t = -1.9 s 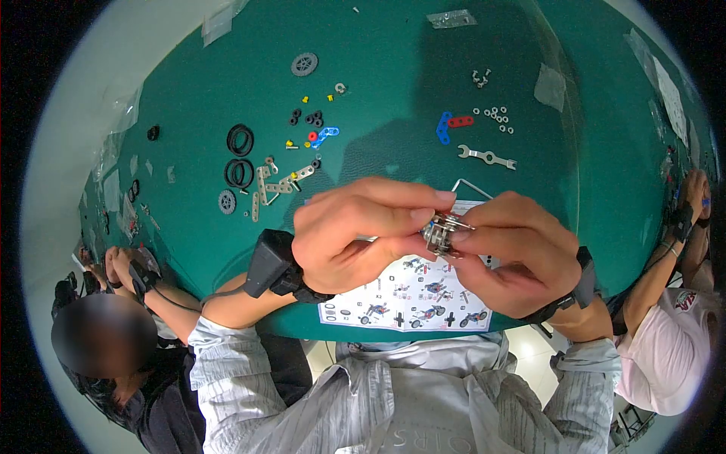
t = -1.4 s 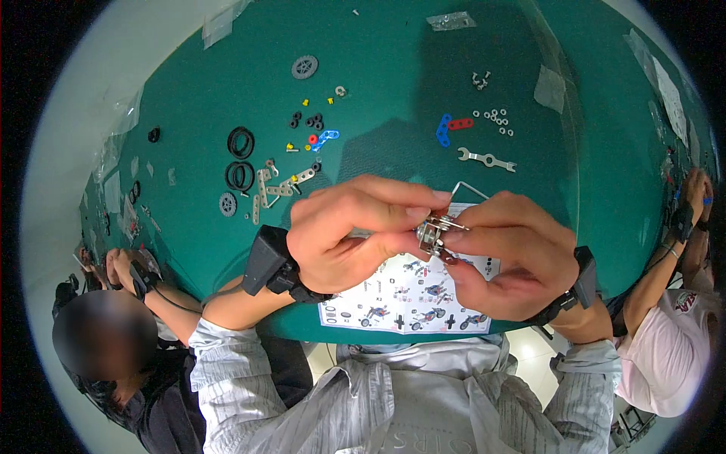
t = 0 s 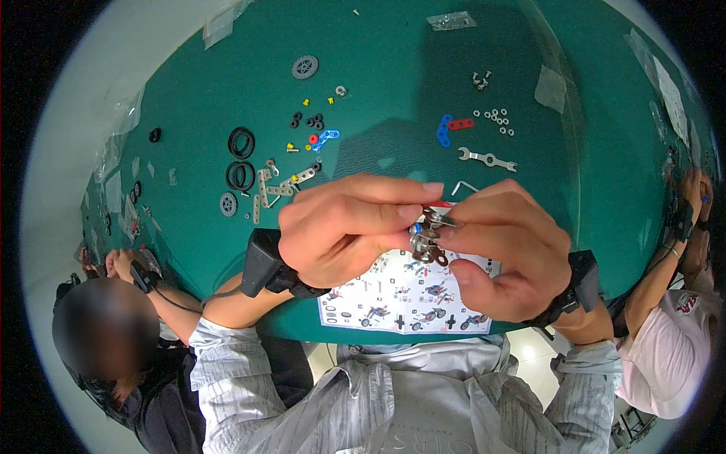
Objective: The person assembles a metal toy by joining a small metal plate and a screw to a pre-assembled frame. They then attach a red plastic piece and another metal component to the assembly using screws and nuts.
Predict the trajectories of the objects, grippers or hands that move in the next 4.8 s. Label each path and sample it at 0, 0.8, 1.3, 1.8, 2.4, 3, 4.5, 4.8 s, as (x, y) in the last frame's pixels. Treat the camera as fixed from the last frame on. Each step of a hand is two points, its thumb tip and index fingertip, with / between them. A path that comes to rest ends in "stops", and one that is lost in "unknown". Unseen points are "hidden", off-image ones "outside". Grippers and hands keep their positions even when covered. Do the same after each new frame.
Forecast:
metal toy frame assembly with red and blue pieces: (425, 235) (437, 224) (420, 174) (356, 117) (372, 128) (366, 149) (393, 216) (398, 208)
small angled metal plate: (438, 255) (444, 247) hidden hidden hidden hidden (407, 248) (411, 242)
left hand: (416, 238)/(410, 212) (419, 223)/(407, 207) (393, 181)/(395, 170) (325, 121)/(353, 113) (335, 127)/(361, 130) (333, 159)/(363, 120) (377, 236)/(369, 190) (387, 228)/(377, 188)
right hand: (451, 256)/(446, 239) (457, 234)/(455, 228) (468, 214)/(464, 201) (419, 248)/(411, 235) (383, 238)/(391, 236) (397, 270)/(392, 256) (414, 263)/(428, 259) (413, 254)/(436, 258)

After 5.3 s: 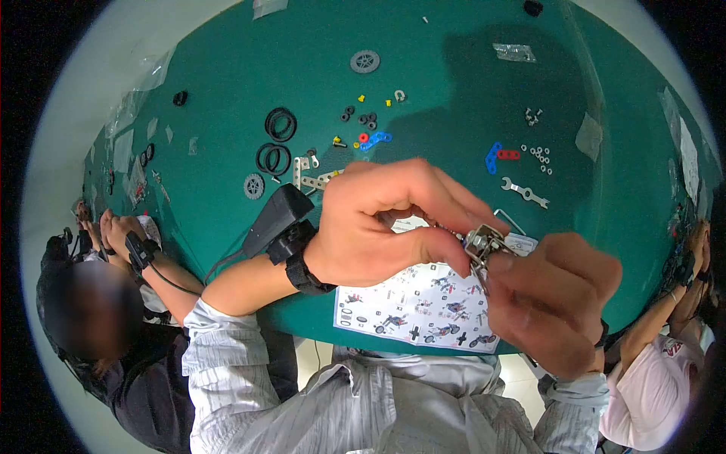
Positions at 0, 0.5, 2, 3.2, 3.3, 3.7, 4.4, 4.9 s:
metal toy frame assembly with red and blue pieces: (482, 244) (479, 265) (476, 260) (478, 229) (478, 228) (475, 214) (477, 204) (472, 194)
small angled metal plate: (482, 280) (484, 298) hidden hidden hidden hidden hidden hidden
left hand: (461, 237)/(460, 227) (452, 261)/(465, 234) (448, 267)/(456, 231) (437, 219)/(460, 205) (437, 217)/(462, 205) (439, 204)/(461, 186) (450, 210)/(467, 175) (443, 201)/(468, 166)
right hand: (480, 271)/(512, 320) (463, 288)/(512, 316) (482, 266)/(534, 219) (482, 230)/(504, 180) (482, 229)/(503, 180) (483, 216)/(504, 167) (485, 206)/(509, 171) (488, 199)/(509, 166)

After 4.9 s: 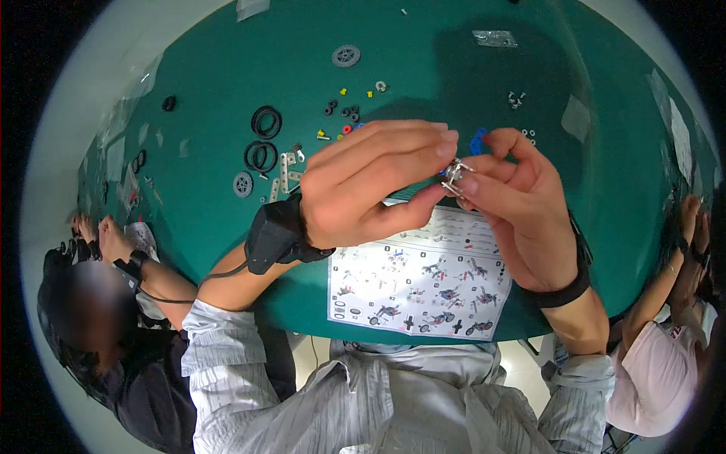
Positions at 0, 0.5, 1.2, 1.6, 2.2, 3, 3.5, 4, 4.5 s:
metal toy frame assembly with red and blue pieces: (454, 177) (454, 180) (455, 187) (451, 192) (445, 188) (440, 191) (444, 195) (443, 208) (442, 210)
left hand: (426, 186)/(447, 148) (432, 190)/(454, 147) (420, 178)/(446, 160) (418, 174)/(444, 164) (416, 185)/(434, 175) (399, 173)/(431, 162) (422, 192)/(439, 168) (425, 206)/(438, 177) (422, 202)/(441, 177)
right hand: (470, 181)/(491, 148) (472, 188)/(489, 149) (463, 184)/(490, 148) (462, 189)/(485, 150) (451, 195)/(448, 190) (460, 199)/(440, 187) (453, 205)/(442, 195) (459, 207)/(449, 208) (463, 205)/(454, 206)

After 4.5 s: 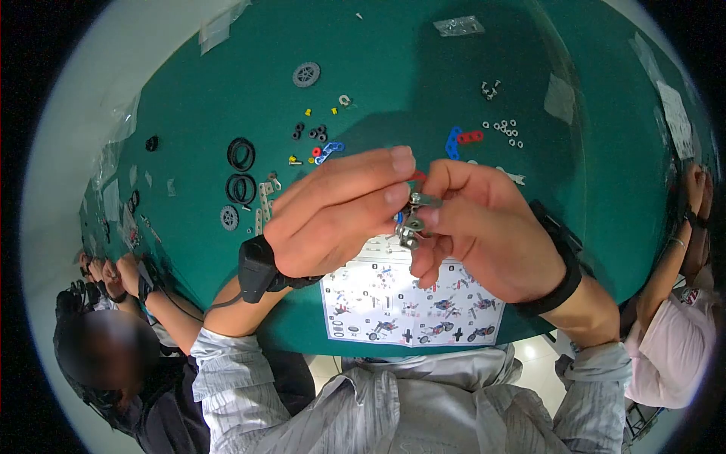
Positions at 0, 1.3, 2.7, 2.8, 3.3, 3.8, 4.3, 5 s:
metal toy frame assembly with red and blue pieces: (411, 219) (399, 223) (391, 188) (391, 189) (401, 196) (399, 209) (411, 198) (426, 226)
small angled metal plate: hidden hidden (408, 206) (408, 208) (415, 215) (412, 231) hidden hidden
left hand: (394, 212)/(402, 186) (392, 213)/(391, 191) (383, 206)/(378, 162) (384, 211)/(380, 163) (383, 219)/(386, 165) (372, 213)/(389, 174) (390, 214)/(398, 181) (410, 251)/(418, 218)
right hand: (429, 212)/(422, 214) (419, 215)/(401, 208) (428, 220)/(409, 190) (429, 217)/(411, 187) (427, 217)/(422, 197) (424, 227)/(414, 212) (442, 224)/(419, 216) (425, 261)/(422, 251)

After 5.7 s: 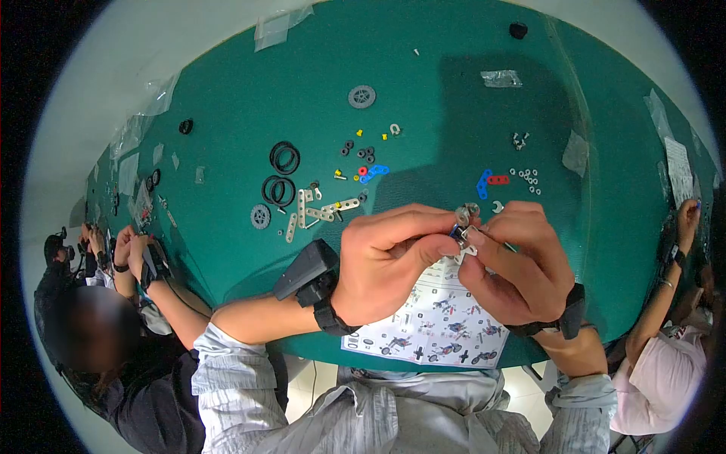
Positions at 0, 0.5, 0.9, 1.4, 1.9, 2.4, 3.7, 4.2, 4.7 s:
metal toy frame assembly with red and blue pieces: (465, 227) (438, 175) (421, 158) (430, 174) (451, 212) (458, 221) (456, 237) (458, 238) (455, 245)
left hand: (452, 244)/(458, 223) (415, 168)/(440, 163) (401, 153)/(427, 150) (406, 174)/(428, 159) (441, 232)/(444, 192) (441, 231)/(449, 202) (404, 224)/(450, 211) (403, 228)/(451, 213) (408, 222)/(455, 217)
right hand: (467, 251)/(471, 238) (465, 221)/(474, 206) (445, 273)/(449, 267) (460, 247)/(466, 233) (478, 246)/(485, 225) (477, 235)/(481, 222) (455, 262)/(469, 237) (458, 260)/(472, 245) (455, 268)/(468, 251)

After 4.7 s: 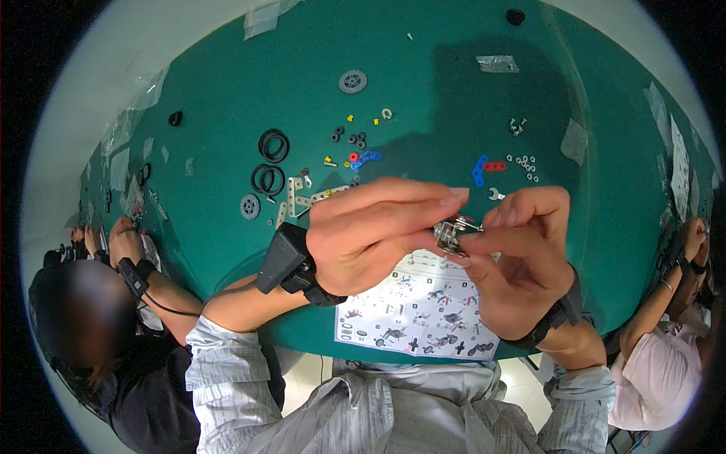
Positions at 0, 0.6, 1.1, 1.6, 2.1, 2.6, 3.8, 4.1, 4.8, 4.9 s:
metal toy frame assembly with red and blue pieces: (450, 234) (450, 224) (452, 231) (457, 231) (451, 224) (452, 237) (451, 183) (449, 220) (445, 240) (444, 241)
small angled metal plate: (459, 253) (459, 243) (463, 247) (468, 252) (462, 251) (463, 260) (430, 254) stops
left hand: (400, 210)/(450, 204) (418, 222)/(450, 194) (411, 223)/(453, 190) (405, 222)/(465, 190) (405, 225)/(459, 176) (410, 232)/(453, 177) (434, 207)/(449, 162) (423, 221)/(458, 182) (424, 228)/(457, 204) (425, 229)/(456, 203)
right hand: (451, 258)/(464, 240) (463, 244)/(471, 232) (459, 245)/(467, 232) (461, 250)/(472, 238) (460, 250)/(466, 234) (462, 251)/(465, 242) (463, 213)/(466, 195) (457, 242)/(464, 231) (455, 252)/(503, 246) (454, 253)/(506, 247)

